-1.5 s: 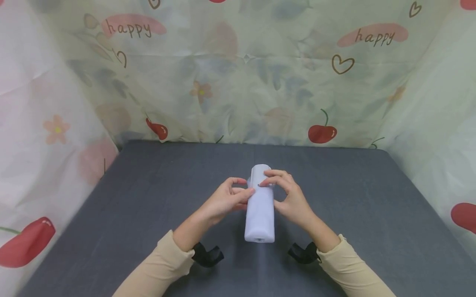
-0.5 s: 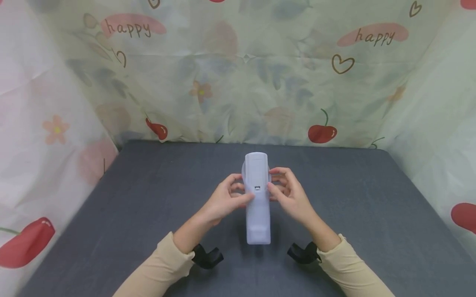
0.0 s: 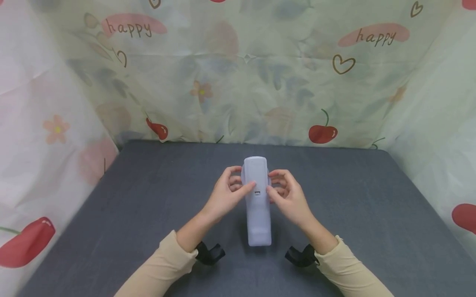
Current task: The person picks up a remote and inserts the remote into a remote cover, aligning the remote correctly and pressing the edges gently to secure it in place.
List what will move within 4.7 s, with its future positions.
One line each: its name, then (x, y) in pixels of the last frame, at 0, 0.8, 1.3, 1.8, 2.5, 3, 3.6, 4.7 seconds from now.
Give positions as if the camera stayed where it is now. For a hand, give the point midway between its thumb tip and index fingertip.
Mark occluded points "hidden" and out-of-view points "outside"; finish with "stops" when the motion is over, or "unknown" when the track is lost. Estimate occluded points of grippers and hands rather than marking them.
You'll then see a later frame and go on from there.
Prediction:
white remote control: (258, 200) (253, 207) (253, 211) (254, 213) (254, 213) (256, 215) (257, 214) (259, 212)
translucent silicone remote cover: (258, 206) (254, 212) (254, 215) (254, 217) (254, 217) (256, 219) (257, 218) (259, 214)
left hand: (249, 174) (248, 171) (252, 177) (256, 182) (256, 179) (258, 179) (261, 178) (262, 177)
right hand: (267, 181) (261, 182) (263, 186) (265, 189) (266, 190) (268, 181) (272, 173) (271, 172)

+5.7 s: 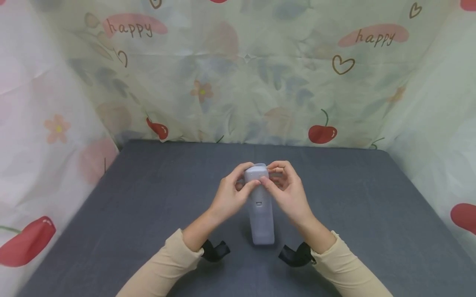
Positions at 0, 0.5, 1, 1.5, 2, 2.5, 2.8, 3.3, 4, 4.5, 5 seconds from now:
left hand: (258, 173) (257, 173) (260, 176) (256, 170) (246, 173) (249, 176) (250, 182) (250, 186) (245, 171) stops

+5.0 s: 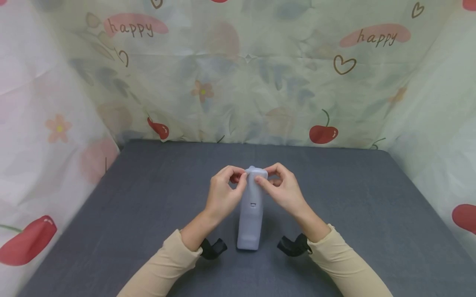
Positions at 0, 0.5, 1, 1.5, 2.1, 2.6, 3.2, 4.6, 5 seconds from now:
white remote control: (252, 209) (253, 207) (254, 202) (256, 199) (255, 198) (255, 199) (255, 201) stops
translucent silicone remote cover: (251, 210) (253, 209) (254, 203) (256, 199) (255, 198) (255, 199) (255, 201) stops
left hand: (246, 174) (250, 178) (255, 174) (257, 179) (256, 179) (255, 179) (255, 180) (256, 177) (254, 176)
right hand: (258, 176) (259, 174) (262, 166) (264, 165) (266, 166) (266, 166) (266, 166) (265, 166) (262, 164)

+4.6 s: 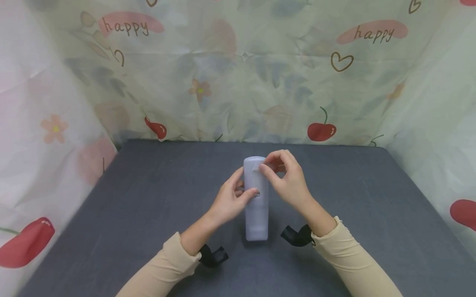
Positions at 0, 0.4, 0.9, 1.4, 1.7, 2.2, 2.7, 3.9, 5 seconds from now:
white remote control: (257, 198) (257, 199) (257, 197) (253, 189) (260, 167) (256, 178) (253, 175) (254, 181) (254, 192)
translucent silicone remote cover: (257, 198) (257, 199) (257, 197) (253, 189) (260, 167) (256, 178) (253, 175) (254, 181) (254, 192)
left hand: (254, 176) (253, 174) (253, 173) (252, 173) (250, 171) (250, 177) (249, 183) (249, 194) (247, 202)
right hand: (263, 164) (260, 163) (261, 161) (259, 169) (263, 169) (262, 184) (262, 190) (260, 200) (259, 207)

